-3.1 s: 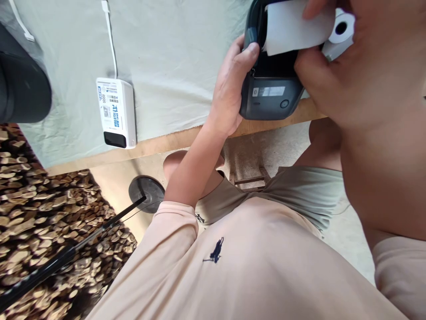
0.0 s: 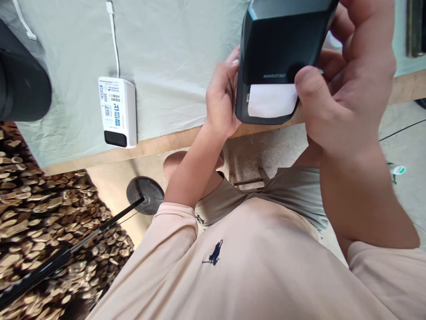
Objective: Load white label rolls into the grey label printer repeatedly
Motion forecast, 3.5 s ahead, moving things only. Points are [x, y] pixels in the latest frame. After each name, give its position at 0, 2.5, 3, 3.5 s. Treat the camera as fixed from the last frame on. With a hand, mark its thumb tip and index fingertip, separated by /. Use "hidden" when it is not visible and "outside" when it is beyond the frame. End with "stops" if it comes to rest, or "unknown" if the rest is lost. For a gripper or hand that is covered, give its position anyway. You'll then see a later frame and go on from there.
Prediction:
grey label printer: [278, 59] [284, 63] [285, 63] [287, 61]
white label roll with wide core: [272, 99] hidden [408, 27] [404, 43]
left hand: [239, 64]/[248, 86] [264, 50]/[290, 38] [264, 51]/[275, 56] [261, 52]/[282, 51]

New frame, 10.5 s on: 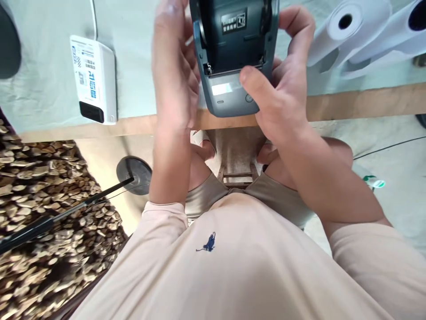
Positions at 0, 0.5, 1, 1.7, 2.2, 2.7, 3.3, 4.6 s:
grey label printer: [236, 52] [230, 25] [217, 12] [222, 16] [226, 26] [229, 27] [237, 38] [240, 39]
white label roll with narrow core: [342, 28] [342, 28] [342, 28] [342, 28] hidden hidden [236, 2] outside
right hand: [252, 71]/[272, 24] [309, 59]/outside [274, 36]/outside [307, 59]/outside unknown

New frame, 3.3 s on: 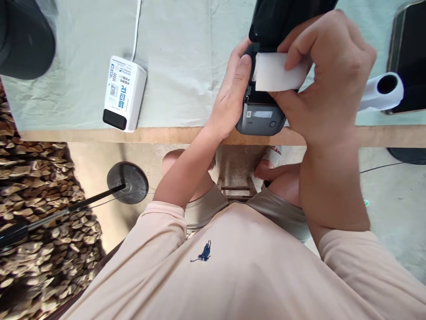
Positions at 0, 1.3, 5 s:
grey label printer: [268, 84] [268, 84] [266, 70]
white label roll with narrow core: [281, 71] [284, 69] [268, 105]
left hand: [248, 58]/[271, 40] [253, 62]/[266, 42] [240, 74]/[236, 58]
right hand: [278, 82]/[292, 68] [295, 79]/[290, 63] [288, 65]/[307, 14]

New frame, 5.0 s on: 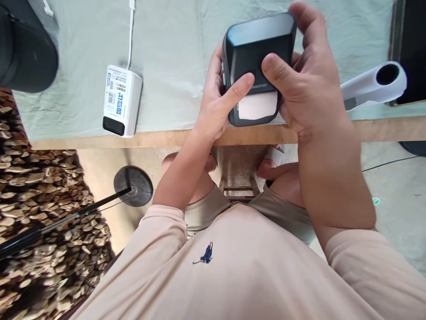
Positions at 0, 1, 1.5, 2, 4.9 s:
grey label printer: [256, 69] [261, 64] [269, 67] [270, 77] [264, 77]
white label roll with wide core: [387, 82] [387, 82] hidden hidden [299, 44]
white label roll with narrow core: [258, 105] [257, 99] [263, 97] [275, 79] [324, 75]
left hand: [230, 75]/[226, 58] [227, 65]/[253, 54] [231, 64]/[273, 58] [240, 68]/[272, 67] [230, 70]/[260, 55]

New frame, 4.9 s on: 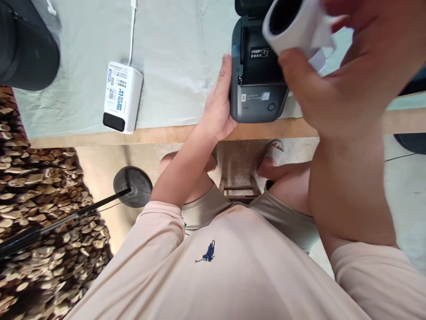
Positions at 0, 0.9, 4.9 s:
white label roll with wide core: [294, 25] [260, 75] [372, 10]
left hand: [228, 59]/[257, 46] [254, 84]/[262, 61] [231, 69]/[251, 69]
right hand: [306, 61]/[304, 11] [275, 93]/[269, 75] [300, 69]/[323, 19]

